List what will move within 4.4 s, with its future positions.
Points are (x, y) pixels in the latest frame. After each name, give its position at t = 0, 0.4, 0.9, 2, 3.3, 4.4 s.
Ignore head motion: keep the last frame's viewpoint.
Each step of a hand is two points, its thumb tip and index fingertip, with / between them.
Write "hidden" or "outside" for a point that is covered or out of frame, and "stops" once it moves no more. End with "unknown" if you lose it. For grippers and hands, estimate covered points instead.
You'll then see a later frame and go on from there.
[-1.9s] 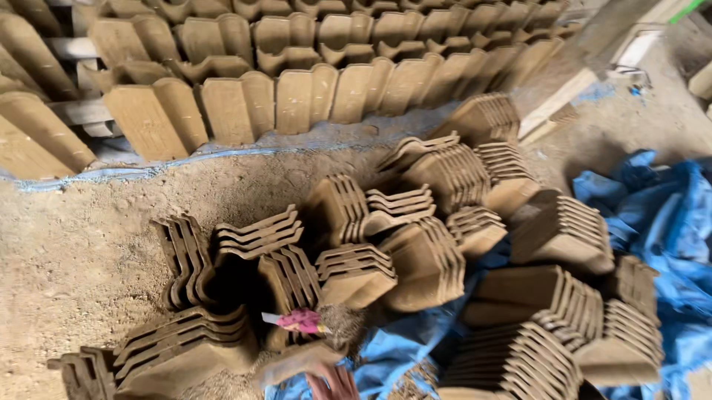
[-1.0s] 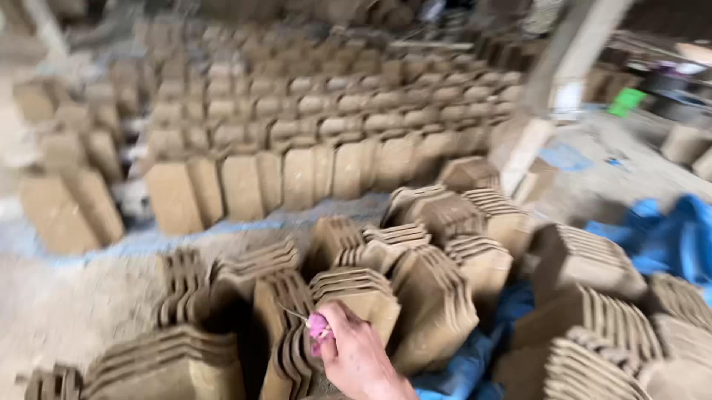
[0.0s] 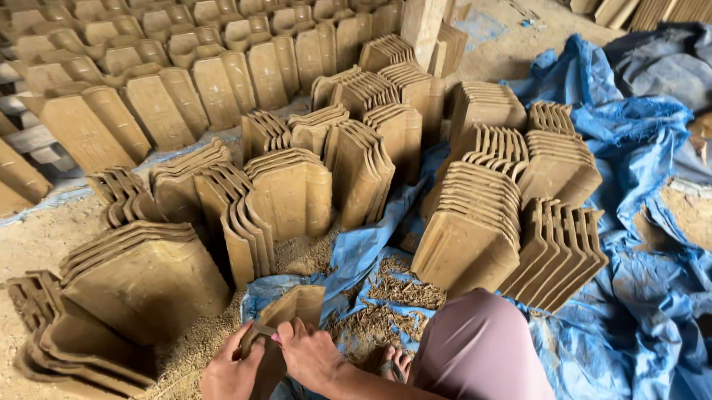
small knife with pink cloth-wrapped handle: (277, 337) hidden hidden (290, 320) hidden hidden
brown clay roof tile: (285, 328) (282, 327) (282, 333) (272, 335) (269, 362) (250, 362)
left hand: (260, 340)/(249, 324) (260, 342)/(252, 320) (262, 345)/(254, 323) (260, 345)/(249, 320) (265, 359)/(254, 336) (227, 355)/(225, 346)
right hand: (276, 336)/(289, 339) (304, 328)/(296, 320) (307, 327)/(305, 312) (286, 310)/(292, 327) (292, 355)/(295, 345) (299, 342)/(304, 337)

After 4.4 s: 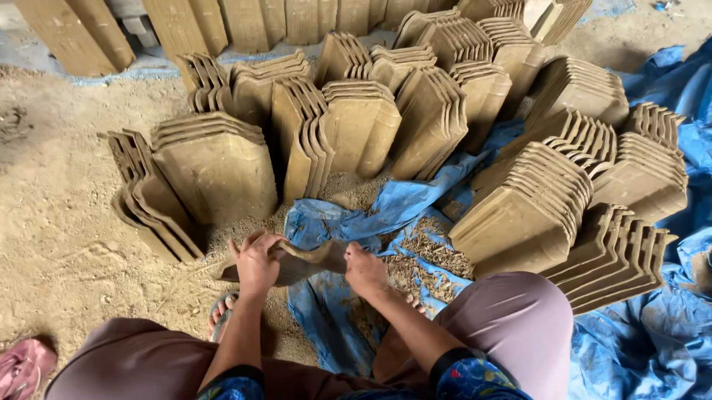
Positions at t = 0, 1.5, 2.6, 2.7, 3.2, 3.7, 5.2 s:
small knife with pink cloth-wrapped handle: hidden (329, 257) (346, 244) (331, 246) hidden hidden (322, 303)
brown clay roof tile: (303, 262) (289, 258) (324, 247) (324, 252) (339, 246) (329, 255) (329, 259)
left hand: (284, 250)/(285, 242) (287, 242)/(296, 228) (302, 276)/(297, 272) (300, 275)/(294, 273) (315, 262)/(304, 270) (308, 259)/(298, 272) (313, 270)/(298, 277)
right hand: (345, 260)/(349, 257) (310, 266)/(327, 259) (358, 252)/(344, 248) (334, 250)/(336, 245) (327, 258)/(328, 255) (349, 251)/(353, 249) (303, 276)/(311, 288)

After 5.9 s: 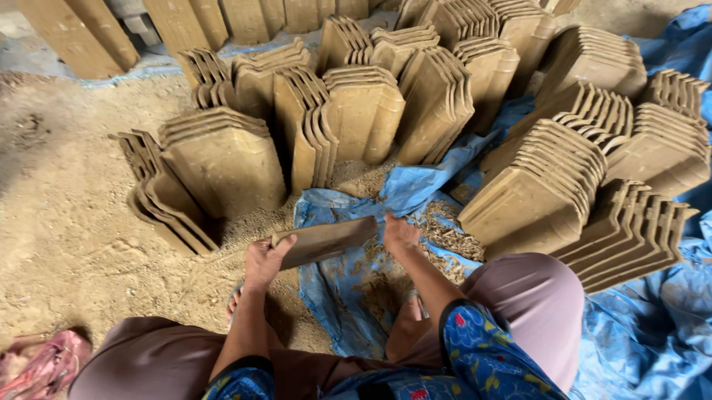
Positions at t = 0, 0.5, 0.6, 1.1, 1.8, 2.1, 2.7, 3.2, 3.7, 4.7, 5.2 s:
small knife with pink cloth-wrapped handle: (358, 250) (370, 233) (373, 230) (372, 229) (372, 228) (366, 231) (316, 237) hidden hidden (384, 192) (376, 213)
brown clay roof tile: (324, 241) (322, 242) (320, 242) (314, 241) (312, 244) (306, 250) (336, 239) (332, 239) (333, 237) (338, 243) (345, 239)
left hand: (293, 240)/(286, 252) (289, 237)/(279, 254) (287, 238)/(278, 254) (282, 239)/(277, 248) (271, 237)/(271, 245) (255, 238)/(246, 257) (300, 255)/(308, 239) (323, 239)/(319, 228) (325, 239)/(319, 227) (328, 239)/(323, 228) (332, 242)/(327, 232)
right hand: (389, 227)/(388, 222) (390, 228)/(392, 226) (375, 228)/(377, 224) (379, 235)/(379, 228) (367, 228)/(376, 223) (359, 226)/(367, 225) (322, 234)/(324, 230) (332, 233)/(342, 229) (337, 235)/(347, 235) (383, 198)/(383, 198) (387, 207)/(382, 198)

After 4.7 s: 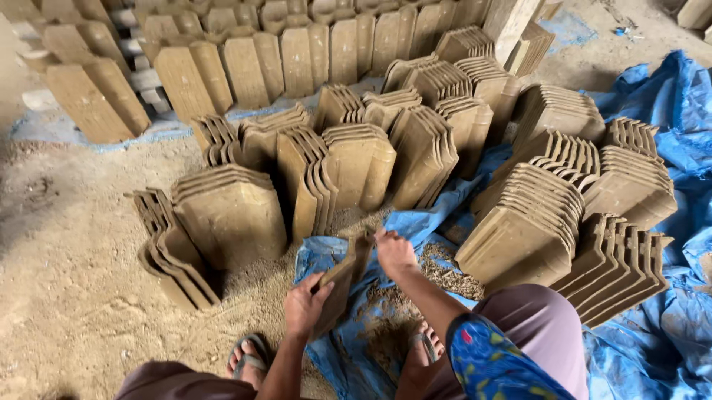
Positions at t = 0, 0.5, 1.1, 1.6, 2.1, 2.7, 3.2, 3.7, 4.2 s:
small knife with pink cloth-wrapped handle: (380, 233) (374, 254) (367, 279) (343, 296) (387, 316) (431, 239) (482, 233) (629, 253) (685, 341)
brown clay roof tile: (339, 284) (346, 280) (340, 279) (349, 266) (345, 275) (314, 213) (383, 245) (558, 275) (578, 313)
left hand: (330, 280)/(325, 270) (334, 283)/(329, 274) (331, 277)/(327, 262) (329, 283)/(323, 256) (342, 278)/(326, 286) (240, 237)/(241, 229) (329, 250)/(342, 251) (401, 247)/(410, 242) (403, 245)/(409, 235)
right hand: (381, 240)/(380, 239) (384, 248)/(380, 239) (354, 255)/(356, 270) (326, 290)/(335, 301) (386, 291)/(385, 288) (421, 242)/(419, 200) (471, 218)/(452, 215) (643, 266)/(639, 260) (633, 301)/(636, 301)

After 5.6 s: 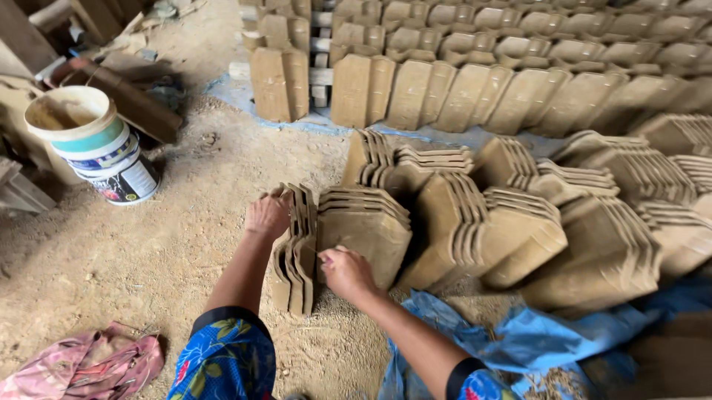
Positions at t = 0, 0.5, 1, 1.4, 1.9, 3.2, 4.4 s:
small knife with pink cloth-wrapped handle: (327, 260) (286, 271) (292, 300) (429, 344) outside hidden hidden
brown clay roof tile: (278, 256) (282, 235) (255, 299) (373, 377) outside outside outside
left hand: (285, 209)/(290, 204) (272, 210)/(288, 192) (238, 274)/(239, 276) (348, 349)/(344, 329) outside outside outside
right hand: (324, 269)/(321, 266) (285, 265)/(283, 258) (291, 303)/(301, 294) (422, 346)/(430, 342) outside outside outside

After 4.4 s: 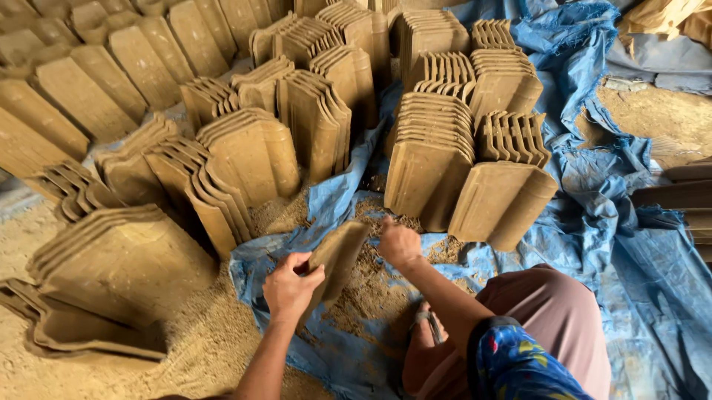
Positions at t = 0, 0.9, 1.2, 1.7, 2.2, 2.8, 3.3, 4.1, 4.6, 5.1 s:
small knife with pink cloth-wrapped handle: hidden hidden (341, 275) (338, 298) hidden hidden hidden hidden hidden hidden
brown clay roof tile: (334, 264) (337, 259) (324, 270) (338, 263) (322, 273) (318, 268) (314, 278) (302, 281) (301, 288) (300, 280)
left hand: (324, 270)/(310, 259) (325, 268)/(312, 254) (318, 275)/(309, 256) (315, 276)/(310, 256) (307, 271)/(298, 254) (294, 261)/(289, 241) (291, 276)/(291, 256) (302, 272)/(296, 263) (301, 277)/(294, 267) (306, 276)/(297, 268)
right hand: (386, 234)/(386, 232) (393, 247)/(397, 241) (322, 257)/(326, 272) (321, 269)/(330, 294) (337, 259)/(333, 260) (363, 254)/(363, 252) (364, 270)/(359, 262) (355, 278)/(352, 274) (362, 271)/(364, 263) (349, 281)/(346, 270)

